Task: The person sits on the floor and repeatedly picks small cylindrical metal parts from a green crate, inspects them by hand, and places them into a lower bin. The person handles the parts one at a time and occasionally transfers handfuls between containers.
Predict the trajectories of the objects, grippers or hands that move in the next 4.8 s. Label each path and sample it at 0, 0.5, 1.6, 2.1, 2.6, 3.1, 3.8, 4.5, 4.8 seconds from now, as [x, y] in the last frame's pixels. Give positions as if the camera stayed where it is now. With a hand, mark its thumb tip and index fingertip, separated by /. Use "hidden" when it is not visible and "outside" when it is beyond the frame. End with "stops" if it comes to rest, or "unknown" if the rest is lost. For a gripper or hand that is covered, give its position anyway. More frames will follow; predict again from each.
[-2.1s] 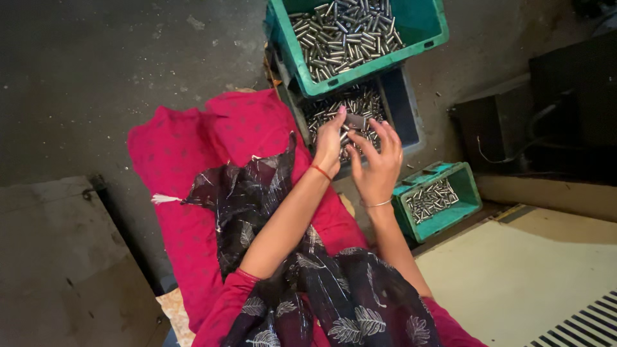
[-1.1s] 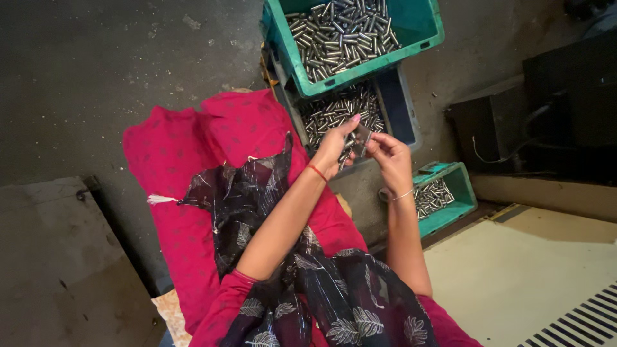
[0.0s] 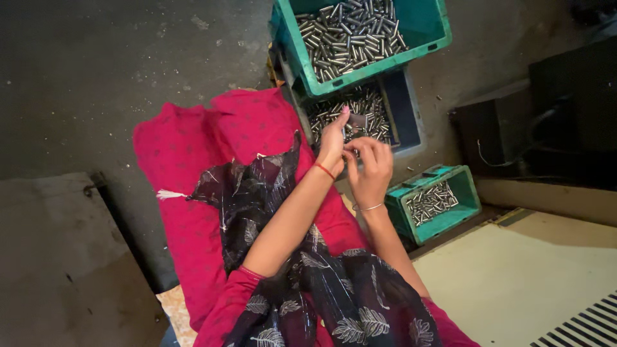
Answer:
flat slotted metal gauge plate: [357, 120] [364, 132] [370, 140] [374, 139] [349, 114] [359, 123] [359, 120] [347, 120] [350, 120]
handful of steel pins: [347, 137] [350, 146] [354, 151] [360, 150] [350, 137] stops
small steel pin: hidden [373, 135] [380, 143] [384, 148] hidden hidden hidden hidden hidden
small steel pin: hidden hidden hidden hidden [365, 135] [379, 130] [389, 147] hidden hidden
left hand: [344, 110]/[352, 123] [355, 110]/[362, 129] [367, 119]/[365, 138] [369, 116]/[370, 135] [331, 96]/[346, 106] [342, 105]/[354, 123] [349, 103]/[358, 119] [332, 103]/[349, 120] [335, 105]/[350, 122]
right hand: [345, 151]/[349, 146] [380, 140]/[378, 130] [380, 148]/[383, 152] [385, 151]/[385, 151] [359, 148]/[369, 136] [376, 135]/[381, 121] [389, 147]/[388, 140] [357, 141]/[370, 126] [373, 139]/[373, 126]

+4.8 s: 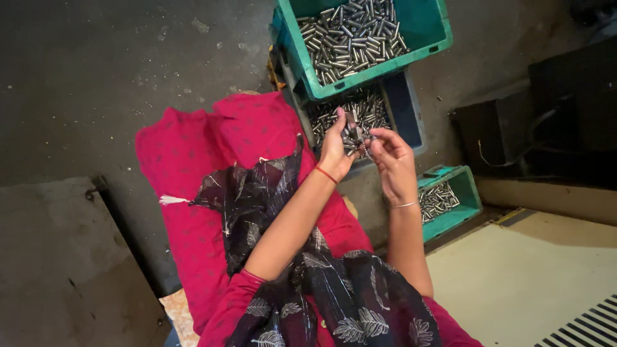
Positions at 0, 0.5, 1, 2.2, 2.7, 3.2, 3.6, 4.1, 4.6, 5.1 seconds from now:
flat slotted metal gauge plate: [352, 123] [362, 129] [368, 136] [361, 133] [365, 137] [357, 124] [360, 132] [368, 136] [359, 127] [356, 127]
small steel pin: [371, 138] [390, 141] [375, 142] hidden hidden hidden hidden hidden hidden hidden
small steel pin: hidden hidden hidden hidden hidden hidden [381, 136] [377, 140] [406, 149] hidden
left hand: [338, 109]/[352, 126] [352, 112]/[362, 127] [360, 114]/[368, 132] [352, 112]/[361, 127] [360, 114]/[368, 130] [344, 110]/[356, 123] [350, 111]/[362, 126] [362, 115]/[370, 133] [348, 107]/[359, 122] [348, 107]/[367, 126]
right hand: [375, 143]/[375, 131] [391, 145]/[394, 130] [375, 145]/[381, 138] [373, 143]/[373, 135] [373, 142]/[372, 135] [360, 154]/[365, 141] [377, 142]/[383, 135] [379, 143]/[379, 137] [406, 148]/[397, 162] [360, 143]/[362, 119]

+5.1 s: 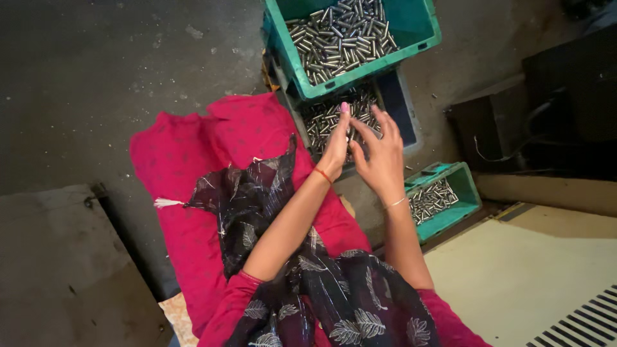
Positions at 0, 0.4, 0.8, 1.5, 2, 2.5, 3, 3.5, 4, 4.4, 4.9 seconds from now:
flat slotted metal gauge plate: [351, 126] [359, 133] [364, 139] [369, 139] [370, 144] [367, 130] [369, 134] [360, 139] [356, 140] [354, 139] [343, 125]
small steel pin: hidden hidden hidden hidden hidden hidden [375, 140] [368, 145] [363, 147] [360, 145] [396, 141]
left hand: [342, 106]/[362, 125] [349, 114]/[359, 127] [360, 119]/[365, 132] [365, 124]/[368, 135] [370, 125]/[370, 139] [347, 104]/[362, 128] [353, 114]/[366, 134] [348, 108]/[351, 136] [350, 109]/[355, 135] [354, 110]/[354, 134] [332, 96]/[333, 123]
right hand: [354, 141]/[355, 117] [374, 138]/[381, 133] [376, 142]/[376, 136] [386, 140]/[378, 145] [392, 146]/[382, 159] [360, 149]/[366, 128] [369, 142]/[376, 135] [371, 149]/[371, 144] [367, 146]/[366, 142] [365, 144]/[365, 147] [394, 147]/[390, 148]

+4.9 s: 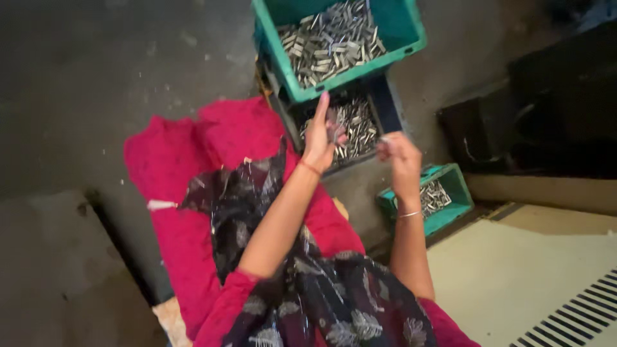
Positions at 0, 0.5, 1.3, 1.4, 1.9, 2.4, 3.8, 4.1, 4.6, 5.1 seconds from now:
flat slotted metal gauge plate: [334, 127] [337, 128] [341, 143] [341, 142] [341, 143] [338, 134] [340, 145] [339, 146] [346, 147] [332, 127]
small steel pin: hidden hidden [350, 149] [347, 149] [346, 147] [386, 165] hidden hidden hidden hidden
left hand: [322, 100]/[324, 126] [317, 112]/[352, 117] [332, 114]/[349, 129] [334, 116]/[351, 128] [339, 117]/[346, 134] [331, 108]/[330, 124] [337, 119]/[348, 131] [340, 119]/[343, 133] [350, 120]/[348, 138] [312, 101]/[332, 124]
right hand: [383, 147]/[380, 148] [336, 152]/[348, 136] [351, 150]/[349, 146] [351, 150]/[349, 145] [346, 147]/[344, 143] [389, 159]/[373, 167] [348, 152]/[349, 144] [348, 151]/[347, 147] [357, 151]/[350, 164] [355, 149]/[361, 135]

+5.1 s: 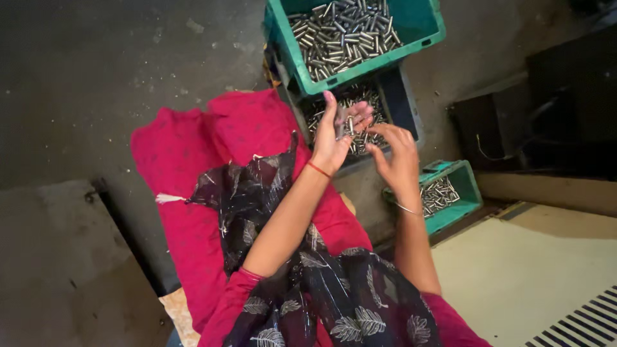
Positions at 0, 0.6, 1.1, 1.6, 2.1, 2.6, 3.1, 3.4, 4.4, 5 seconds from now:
flat slotted metal gauge plate: [343, 121] [341, 128] [351, 134] [358, 140] [341, 128] [342, 132] [349, 135] stops
handful of steel pins: [347, 128] [343, 142] hidden hidden hidden hidden hidden hidden hidden hidden
small steel pin: hidden [374, 135] [357, 138] [364, 147] [382, 141] hidden hidden hidden hidden hidden
left hand: [323, 94]/[343, 119] [329, 103]/[347, 116] [350, 106]/[354, 122] [362, 111]/[361, 122] [327, 97]/[343, 115] [324, 100]/[341, 129] [338, 102]/[354, 123] [349, 106]/[358, 126] [335, 109]/[354, 130] [338, 110]/[352, 131]
right hand: [366, 146]/[373, 132] [373, 138]/[372, 130] [360, 138]/[357, 134] [367, 143]/[364, 154] [382, 147]/[383, 146] [349, 144]/[359, 132] [357, 150]/[358, 139] [358, 147]/[357, 138] [364, 142]/[367, 131] [358, 141]/[356, 135]

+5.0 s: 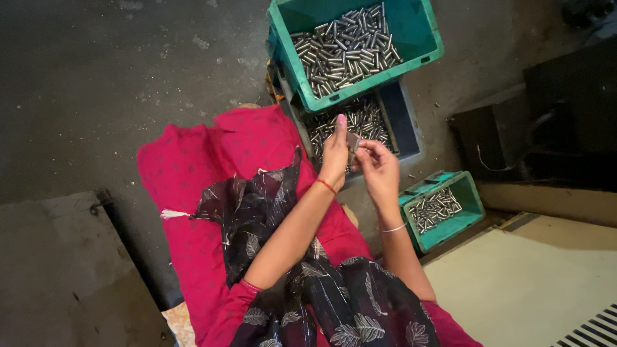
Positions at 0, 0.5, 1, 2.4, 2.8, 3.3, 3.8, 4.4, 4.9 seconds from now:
flat slotted metal gauge plate: [353, 146] [361, 147] [350, 116] [361, 116] [360, 115] [360, 101] [361, 105] [359, 108] [361, 110]
handful of steel pins: hidden hidden hidden hidden hidden hidden hidden [326, 34] [322, 2]
left hand: [339, 119]/[353, 140] [346, 116]/[356, 142] [329, 107]/[343, 115] [344, 107]/[356, 118] [343, 106]/[354, 116] [346, 96]/[356, 106] [345, 98]/[356, 109] stops
right hand: [359, 150]/[357, 144] [368, 147]/[363, 141] [380, 84]/[396, 52] [333, 49]/[335, 37] [301, 36]/[285, 17] [314, 51]/[291, 40] [302, 35]/[295, 24] [321, 47]/[315, 33] outside

